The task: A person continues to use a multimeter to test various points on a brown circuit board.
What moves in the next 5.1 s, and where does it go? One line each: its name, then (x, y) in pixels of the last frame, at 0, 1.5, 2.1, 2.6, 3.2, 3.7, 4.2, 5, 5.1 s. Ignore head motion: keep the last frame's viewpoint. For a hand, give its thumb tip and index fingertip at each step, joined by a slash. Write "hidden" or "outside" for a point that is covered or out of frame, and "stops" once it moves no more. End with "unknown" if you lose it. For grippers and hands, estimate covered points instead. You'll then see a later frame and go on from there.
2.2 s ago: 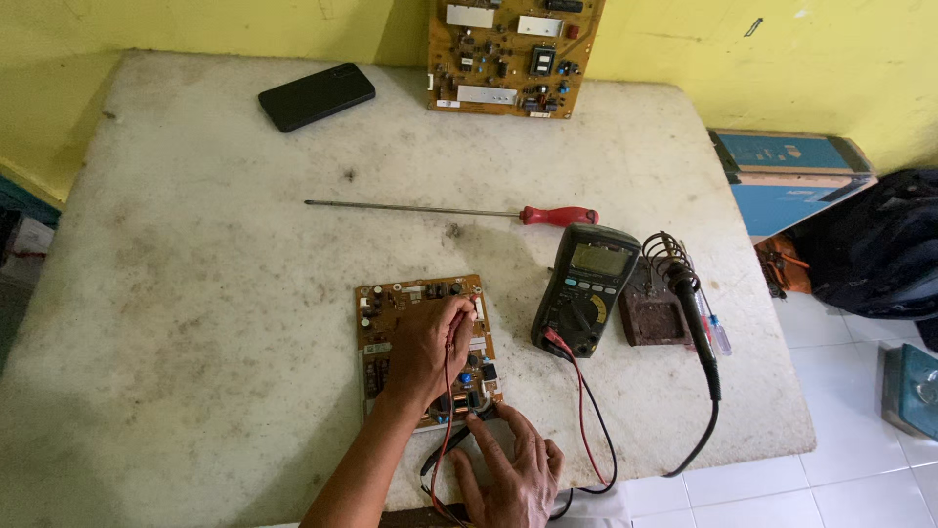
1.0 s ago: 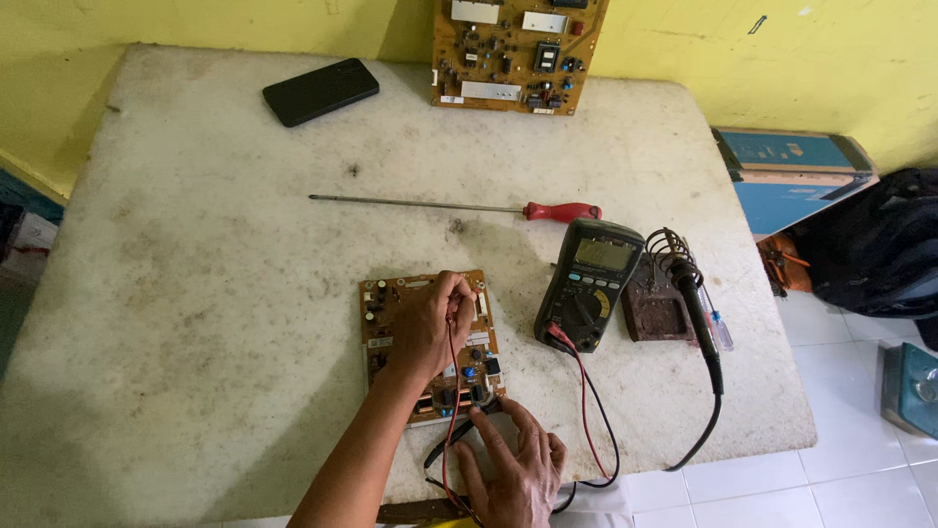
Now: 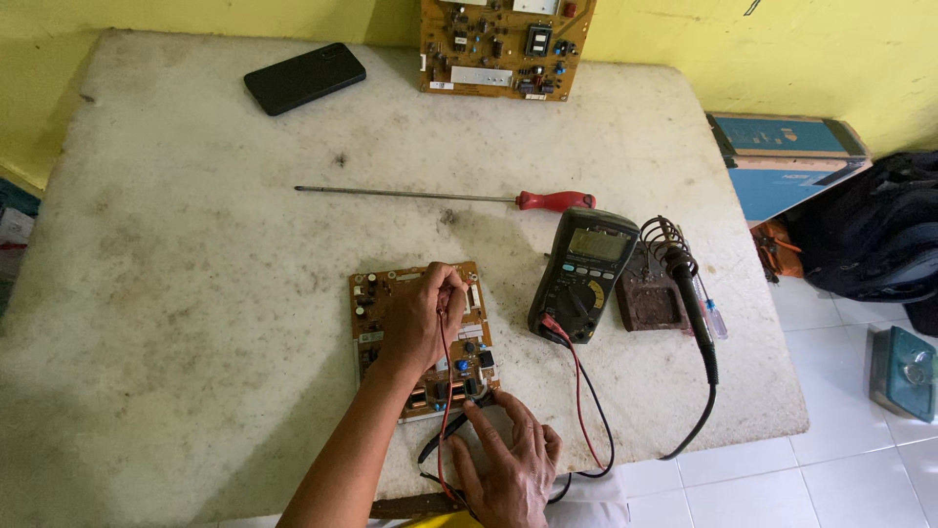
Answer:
red multimeter probe: (443, 299) (442, 299) (444, 302) (442, 304) (323, 301) stops
left hand: (460, 285)/(457, 291) (463, 286)/(458, 288) (464, 287)/(462, 294) (466, 290)/(462, 294) (345, 297)/(336, 296) (328, 295)/(317, 301) stops

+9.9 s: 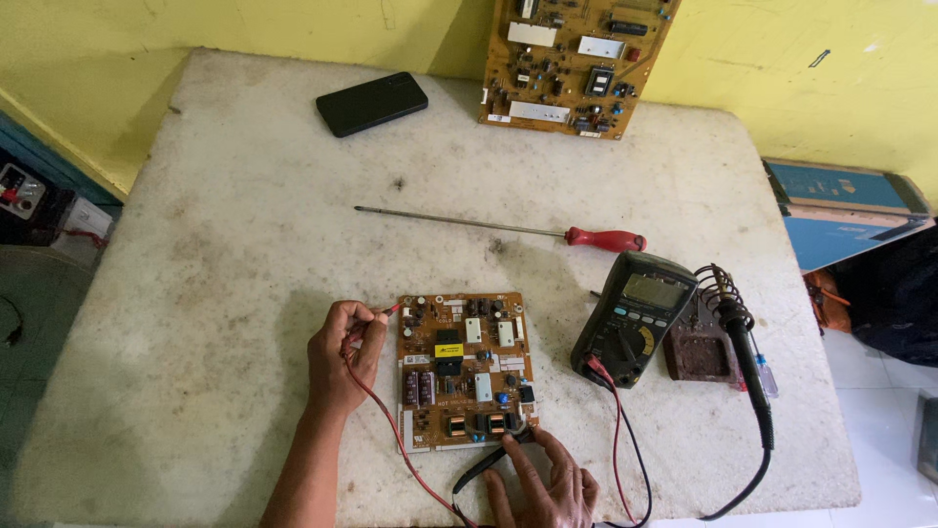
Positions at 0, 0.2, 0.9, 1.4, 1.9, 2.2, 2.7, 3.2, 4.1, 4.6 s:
black multimeter probe: (490, 458) (490, 459) (491, 457) (491, 457) (489, 459) (489, 460) (490, 460) (512, 422) (552, 353) (551, 352)
right hand: (490, 473)/(508, 437) (488, 472)/(507, 437) (490, 471)/(508, 437) (490, 474)/(509, 438) (487, 476)/(506, 437) (493, 474)/(502, 434) (499, 479)/(496, 438) (543, 458)/(536, 443) (544, 338)/(540, 335) (547, 341)/(539, 336)

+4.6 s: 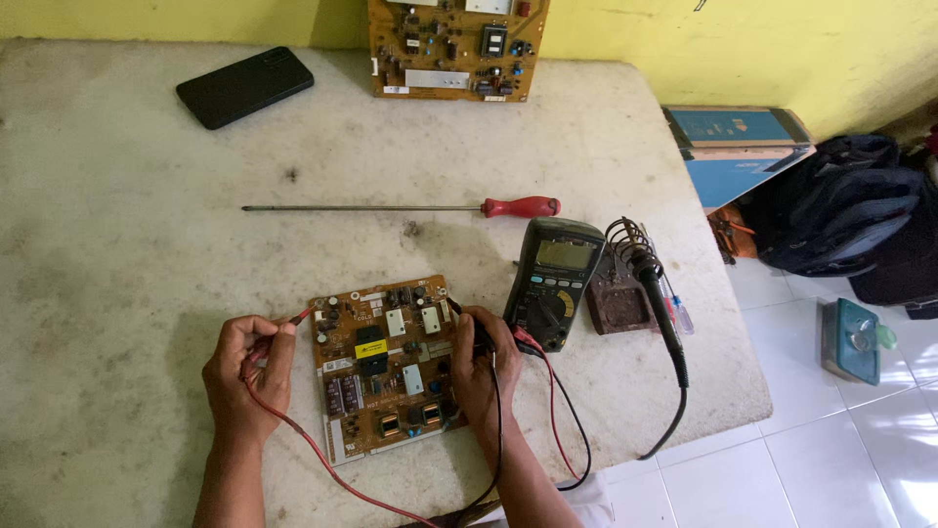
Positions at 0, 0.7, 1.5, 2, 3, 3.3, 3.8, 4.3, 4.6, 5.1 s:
black multimeter probe: (476, 330) (474, 327) (475, 325) (506, 463) (490, 469) (480, 467) (463, 466) (459, 457) stops
right hand: (470, 320)/(463, 316) (470, 318)/(461, 315) (467, 314)/(463, 309) (492, 451)/(483, 430) (479, 448)/(470, 436) (472, 455)/(464, 439) (454, 445)/(451, 435) (474, 452)/(443, 433) (455, 480)/(442, 438) (449, 485)/(441, 439)

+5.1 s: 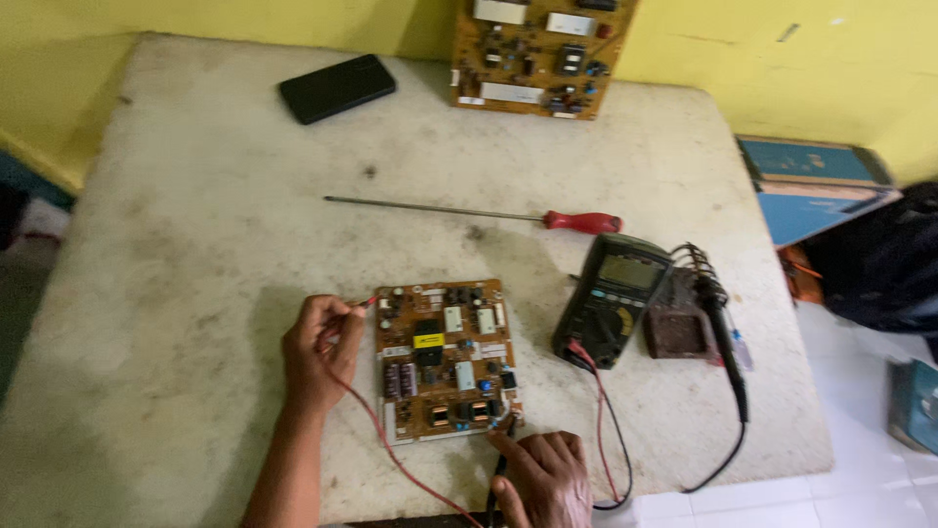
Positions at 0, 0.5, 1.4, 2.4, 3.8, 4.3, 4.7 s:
red multimeter probe: (346, 315) (344, 318) (344, 316) (332, 287) (373, 304) stops
black multimeter probe: (503, 458) (502, 454) (502, 453) (499, 456) (500, 459) (482, 450) (482, 450)
left hand: (356, 311)/(346, 315) (357, 310)/(347, 317) (359, 310)/(347, 316) (337, 299)/(336, 277) (391, 301)/(398, 295) stops
right hand: (495, 481)/(489, 437) (495, 477)/(490, 434) (496, 477)/(490, 433) (497, 480)/(489, 434) (490, 465)/(492, 435) (505, 486)/(487, 461) (522, 492)/(513, 477)

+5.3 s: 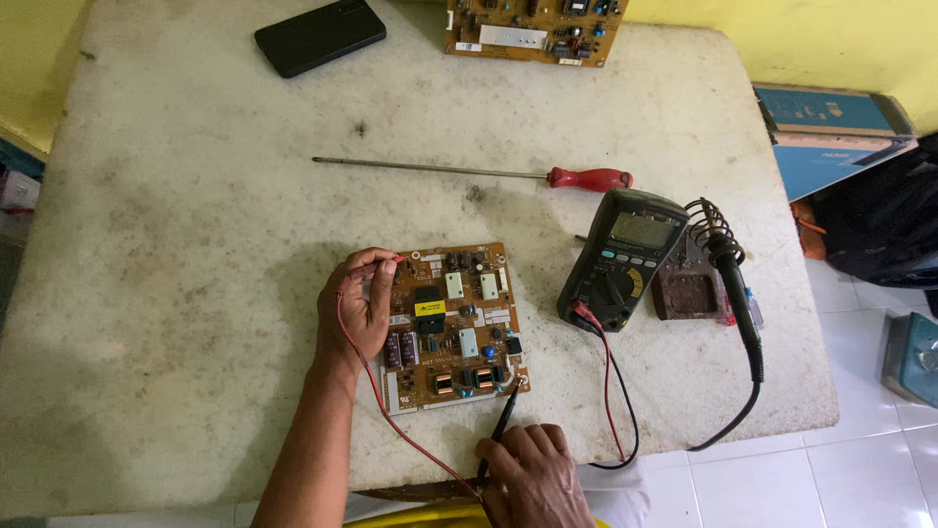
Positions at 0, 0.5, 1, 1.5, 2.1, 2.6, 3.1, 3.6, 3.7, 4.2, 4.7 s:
black multimeter probe: (501, 424) (511, 421) (568, 419) (577, 407) (549, 422) (545, 423) (545, 425) (553, 425) (556, 423) (546, 425) (546, 424)
right hand: (487, 483)/(478, 454) (476, 457)/(492, 441) (561, 450)/(558, 438) (594, 414)/(579, 401) (548, 436)/(552, 424) (543, 427)/(556, 423) stops

